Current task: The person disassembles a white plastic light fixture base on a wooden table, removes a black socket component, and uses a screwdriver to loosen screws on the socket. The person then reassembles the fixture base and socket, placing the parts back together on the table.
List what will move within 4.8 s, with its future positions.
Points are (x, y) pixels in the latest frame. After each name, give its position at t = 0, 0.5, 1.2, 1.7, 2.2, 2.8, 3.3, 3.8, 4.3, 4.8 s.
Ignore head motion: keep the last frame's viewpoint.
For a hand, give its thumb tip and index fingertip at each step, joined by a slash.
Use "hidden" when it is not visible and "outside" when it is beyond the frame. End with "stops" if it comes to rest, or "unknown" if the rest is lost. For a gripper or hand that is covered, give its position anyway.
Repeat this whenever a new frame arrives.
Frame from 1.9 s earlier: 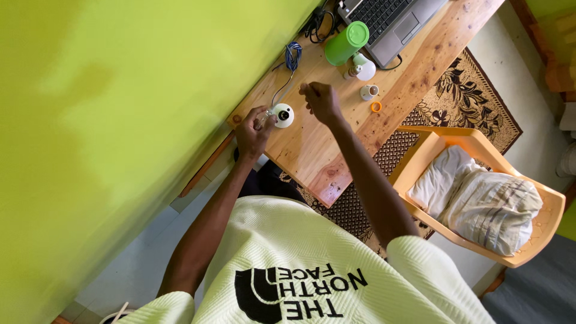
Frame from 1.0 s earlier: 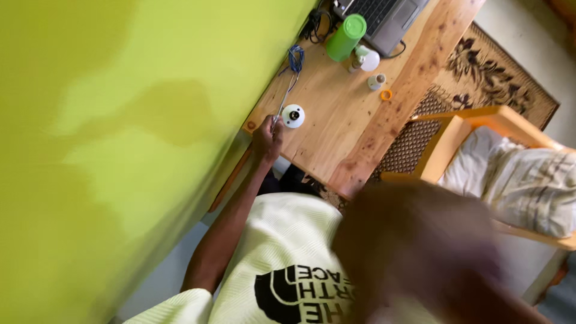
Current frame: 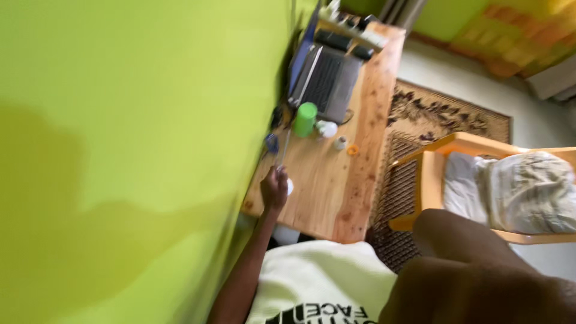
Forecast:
clear-handled screwdriver: (283, 157) (277, 169) (276, 186) (274, 180) (275, 177) (281, 182) stops
left hand: (284, 175)/(285, 175) (282, 176)/(279, 176) (288, 188)/(277, 176) (282, 189)/(272, 178) (273, 189)/(269, 181) (282, 189)/(280, 181) (287, 187)/(285, 179) stops
right hand: (311, 275)/(305, 270) (359, 157)/(355, 168) (294, 189)/(295, 171) (299, 178)/(299, 174) (300, 171)/(299, 168) (298, 173)/(295, 170) (300, 173)/(299, 171) (300, 172)/(297, 169) (298, 174)/(294, 171) (296, 170)/(301, 170)

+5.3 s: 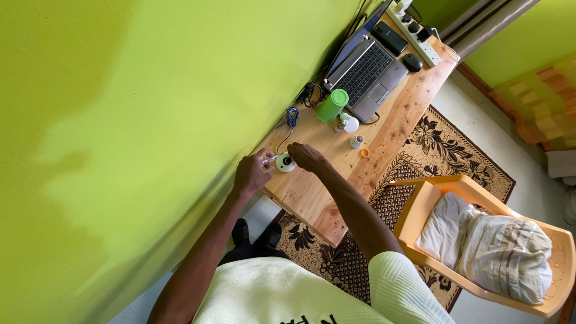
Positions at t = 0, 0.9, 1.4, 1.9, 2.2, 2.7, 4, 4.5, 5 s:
clear-handled screwdriver: (272, 159) (271, 160) (278, 157) (266, 156) (265, 156) (259, 149) (283, 155) stops
round white fixture base: (285, 163) (285, 163) (285, 163) (285, 163) (282, 154) (284, 153) (343, 159) (342, 155) (339, 155)
left hand: (271, 167)/(271, 156) (271, 164)/(273, 155) (275, 163)/(277, 155) (267, 161)/(262, 158) (262, 163)/(258, 159) (258, 163)/(259, 159) (284, 169)/(283, 158) (282, 170)/(281, 157) (289, 167)/(286, 158)
right hand: (291, 155)/(293, 154) (320, 152)/(322, 150) (318, 158)/(321, 149) (301, 167)/(308, 163) (272, 167)/(290, 150) (279, 159)/(290, 151) (342, 161)/(349, 161) (336, 158)/(345, 152) (295, 164)/(294, 159)

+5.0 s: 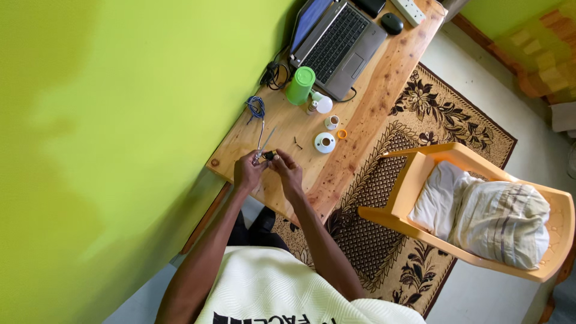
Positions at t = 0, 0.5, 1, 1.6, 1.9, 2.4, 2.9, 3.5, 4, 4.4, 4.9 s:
clear-handled screwdriver: (262, 149) (262, 136) (267, 134) (255, 142) (257, 147) (262, 146) (265, 145) (265, 145) (263, 142) (259, 144) (258, 147)
black socket component: (269, 156) (275, 140) (275, 142) (283, 127) (284, 124) (282, 126) (284, 128) (283, 130) stops
coiled blue wire: (256, 107) (254, 117) (252, 118) (260, 118) stops
left hand: (269, 162)/(266, 152) (271, 146)/(269, 142) (267, 140)/(269, 137) (247, 157)/(242, 138) (250, 163)/(249, 149) (255, 161)/(254, 146) (256, 164)/(262, 147) (256, 161)/(264, 147) (258, 156)/(259, 146) (258, 151)/(256, 147) (257, 154)/(248, 147)
right hand: (277, 158)/(277, 151) (288, 141)/(279, 137) (284, 149)/(277, 139) (286, 137)/(289, 130) (288, 134)/(292, 129) (285, 136)/(290, 130) (284, 137)/(291, 126) (281, 140)/(287, 129) (283, 142)/(290, 135) stops

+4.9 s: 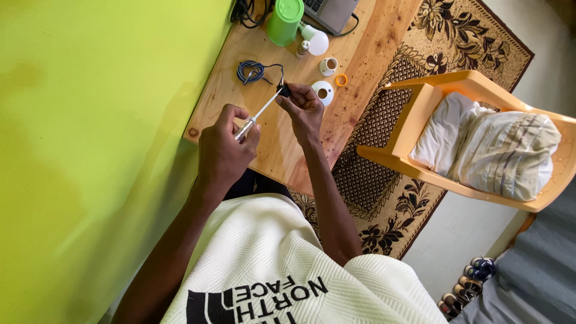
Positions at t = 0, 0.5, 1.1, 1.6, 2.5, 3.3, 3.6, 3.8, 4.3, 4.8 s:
left hand: (254, 127)/(243, 118) (257, 125)/(246, 130) (254, 120)/(244, 128) (252, 121)/(239, 123) (255, 114)/(241, 128) (252, 116)/(241, 136) (250, 114)/(240, 130) (252, 116)/(242, 131) (242, 110)/(240, 119) (247, 124)/(237, 122)

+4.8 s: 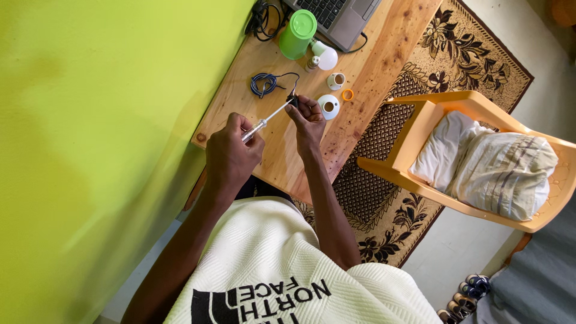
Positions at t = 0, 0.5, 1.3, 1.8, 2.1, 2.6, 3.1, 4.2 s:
left hand: (257, 133)/(247, 130) (268, 130)/(250, 125) (268, 135)/(252, 126) (272, 123)/(254, 137) (268, 135)/(257, 122) (277, 129)/(257, 120) (268, 137)/(262, 126) (266, 137)/(265, 127)

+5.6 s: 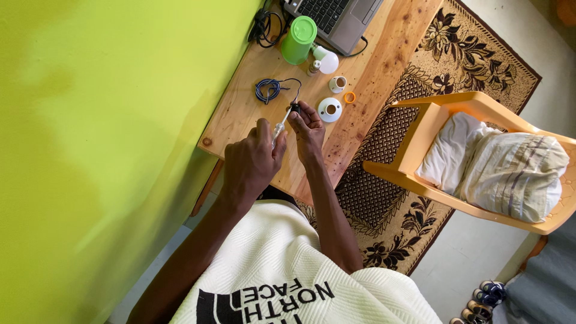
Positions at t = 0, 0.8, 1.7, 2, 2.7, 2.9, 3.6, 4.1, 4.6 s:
clear-handled screwdriver: (281, 125) (282, 121) (279, 124) (279, 126) (262, 120) (262, 130) (264, 130) (266, 134) (256, 125)
black socket component: (295, 108) (293, 108) (293, 109) (296, 108) (293, 113) (290, 116) (282, 117) stops
left hand: (287, 134)/(267, 136) (292, 131)/(277, 128) (278, 128)/(262, 143) (277, 133)/(263, 144) (278, 115)/(277, 119) (286, 108)/(284, 113) (275, 107)/(275, 109) (273, 104)/(273, 106) (278, 110)/(277, 113)
right hand: (295, 115)/(300, 103) (293, 115)/(298, 103) (294, 116)/(299, 105) (299, 113)/(301, 105) (297, 120)/(298, 108) (295, 121)/(293, 109) (285, 123)/(288, 114) stops

